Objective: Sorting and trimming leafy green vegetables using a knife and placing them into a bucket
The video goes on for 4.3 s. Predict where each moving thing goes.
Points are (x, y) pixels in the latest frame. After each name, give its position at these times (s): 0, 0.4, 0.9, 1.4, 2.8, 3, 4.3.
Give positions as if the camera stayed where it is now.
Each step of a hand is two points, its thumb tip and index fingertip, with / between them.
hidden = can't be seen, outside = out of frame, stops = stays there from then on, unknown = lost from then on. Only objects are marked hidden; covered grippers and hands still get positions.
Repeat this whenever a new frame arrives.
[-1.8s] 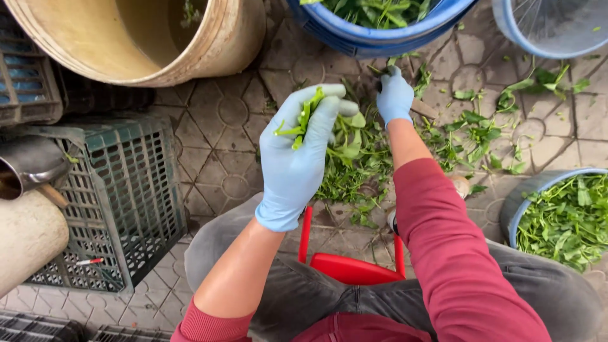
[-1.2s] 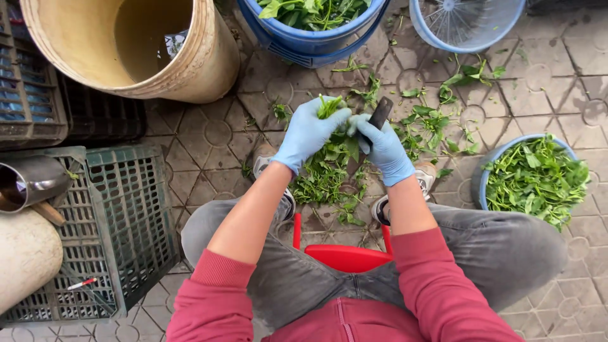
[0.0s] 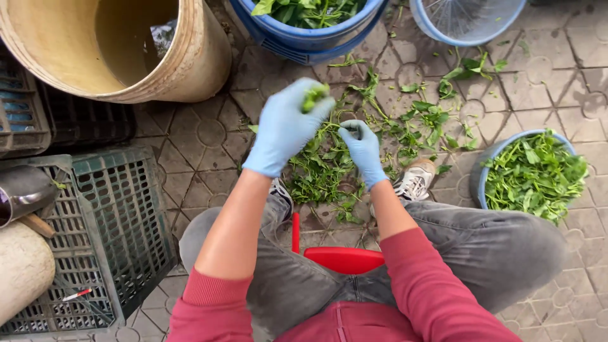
wooden-handled knife: hidden (373, 155) (358, 155) (388, 121) hidden hidden (379, 60)
small bunch of leafy green stems: (314, 101) (332, 121) (336, 134) (313, 107) (299, 102) (290, 108) outside
left hand: (330, 102)/(325, 95) (339, 127)/(332, 125) (343, 139)/(338, 138) (321, 105)/(321, 99) (322, 82)/(317, 83) (301, 77)/(300, 79) outside
right hand: (340, 129)/(344, 124) (383, 121)/(361, 114) (374, 109)/(360, 119) (356, 109)/(359, 98) (344, 132)/(349, 120) (354, 113)/(360, 104) (363, 8)/(348, 8)

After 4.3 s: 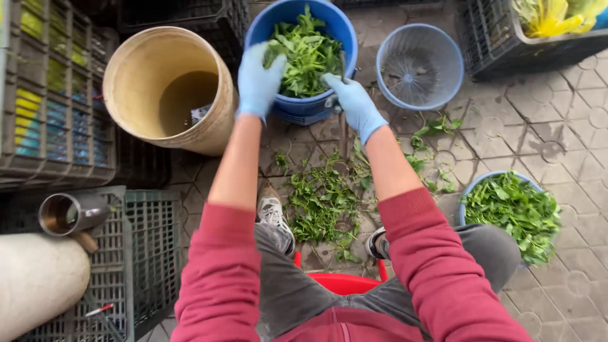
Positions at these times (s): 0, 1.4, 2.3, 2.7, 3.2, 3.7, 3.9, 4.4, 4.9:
wooden-handled knife: (342, 109) hidden (309, 65) (318, 47) (358, 129) (307, 200) (324, 189) (355, 170) (349, 234)
pile of green stem and leaf trimmings: (323, 201) (323, 201) (323, 201) (323, 201) (323, 201) (322, 201) (325, 201) (370, 162) (388, 160)
large bunch of trimmed leafy greens: (308, 59) (314, 63) (314, 67) (298, 67) stops
left hand: (287, 60)/(271, 48) (326, 175)/(325, 169) (339, 182)/(331, 174) (329, 174)/(324, 160) (302, 172)/(292, 164) (296, 182)/(287, 168) (294, 190)/(285, 175) (305, 197)/(301, 173) (304, 201)/(302, 178)
right hand: (326, 79)/(320, 81) (333, 75)/(339, 71) (327, 63)/(336, 58) (352, 43)/(362, 45) (378, 138)/(380, 135) (332, 211)/(336, 212) (315, 255)/(319, 251) (366, 195)/(373, 195) (367, 247)/(368, 248)

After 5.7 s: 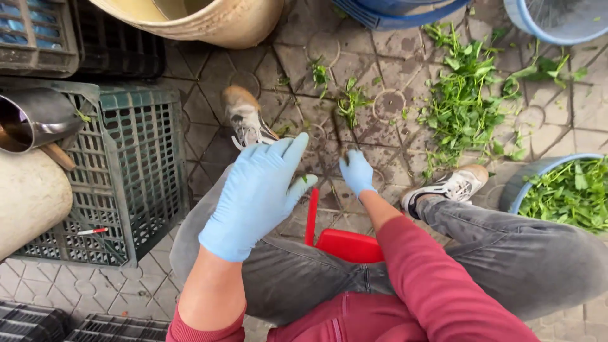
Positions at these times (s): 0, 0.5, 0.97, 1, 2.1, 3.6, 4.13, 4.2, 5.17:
wooden-handled knife: (338, 139) (369, 135) (317, 102) (325, 101) (413, 129) (413, 129) hidden hidden hidden
light blue plastic colander: (561, 13) (561, 13) (561, 13) (561, 13) outside outside stops
left hand: (305, 179)/(306, 135) (303, 178)/(299, 140) (326, 176)/(327, 140) (328, 176)/(329, 139) (374, 160)/(376, 120) (368, 150)/(366, 142) (389, 123)/(384, 117) (388, 114)/(381, 109) (399, 99)/(391, 93)
right hand: (337, 158)/(343, 156) (369, 156)/(374, 155) (322, 117)/(328, 119) (330, 114)/(335, 119) outside outside outside outside outside

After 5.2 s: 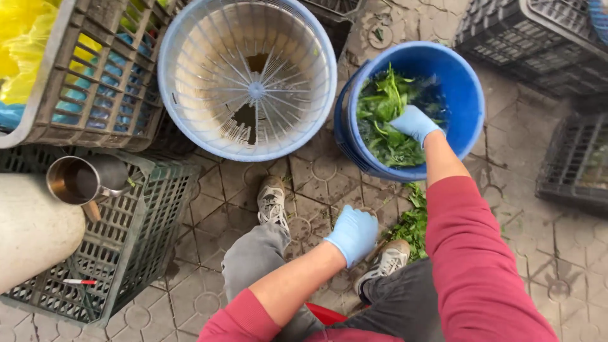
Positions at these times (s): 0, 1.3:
large bunch of trimmed leafy greens: (391, 119) (423, 35)
left hand: (373, 233)/(367, 226) (369, 219)/(360, 212)
right hand: (381, 124)/(391, 115) (433, 38)/outside

